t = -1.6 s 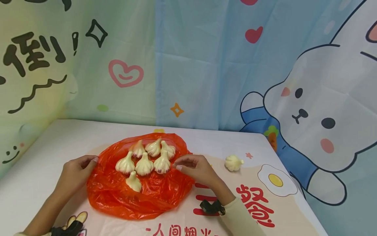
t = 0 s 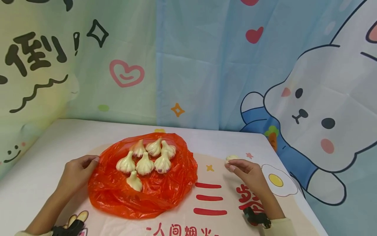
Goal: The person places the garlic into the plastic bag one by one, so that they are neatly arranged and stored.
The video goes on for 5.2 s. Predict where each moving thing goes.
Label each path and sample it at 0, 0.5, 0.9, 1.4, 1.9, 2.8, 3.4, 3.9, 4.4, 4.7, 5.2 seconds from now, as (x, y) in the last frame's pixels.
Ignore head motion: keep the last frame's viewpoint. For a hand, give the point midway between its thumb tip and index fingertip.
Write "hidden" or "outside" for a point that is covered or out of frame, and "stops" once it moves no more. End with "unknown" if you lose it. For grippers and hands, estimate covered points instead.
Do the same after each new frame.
white garlic bulb: (233, 161) (233, 161) (233, 161) (233, 161) (231, 162) (231, 162) (226, 161) (221, 160) (210, 161) (204, 160) (193, 162)
right hand: (233, 163) (250, 156) (258, 155) (246, 157) (240, 158) (242, 153) (238, 153) (233, 150) (222, 150) (216, 149) (206, 151)

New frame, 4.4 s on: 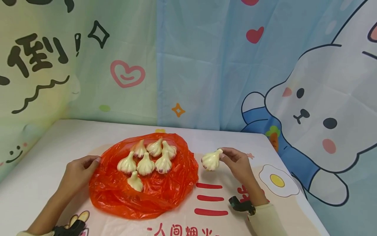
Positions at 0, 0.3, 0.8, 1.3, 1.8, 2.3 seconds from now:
white garlic bulb: (211, 161) (204, 160) (193, 162) (182, 164) (174, 167) hidden
right hand: (223, 151) (217, 150) (206, 151) (195, 152) (186, 155) unknown

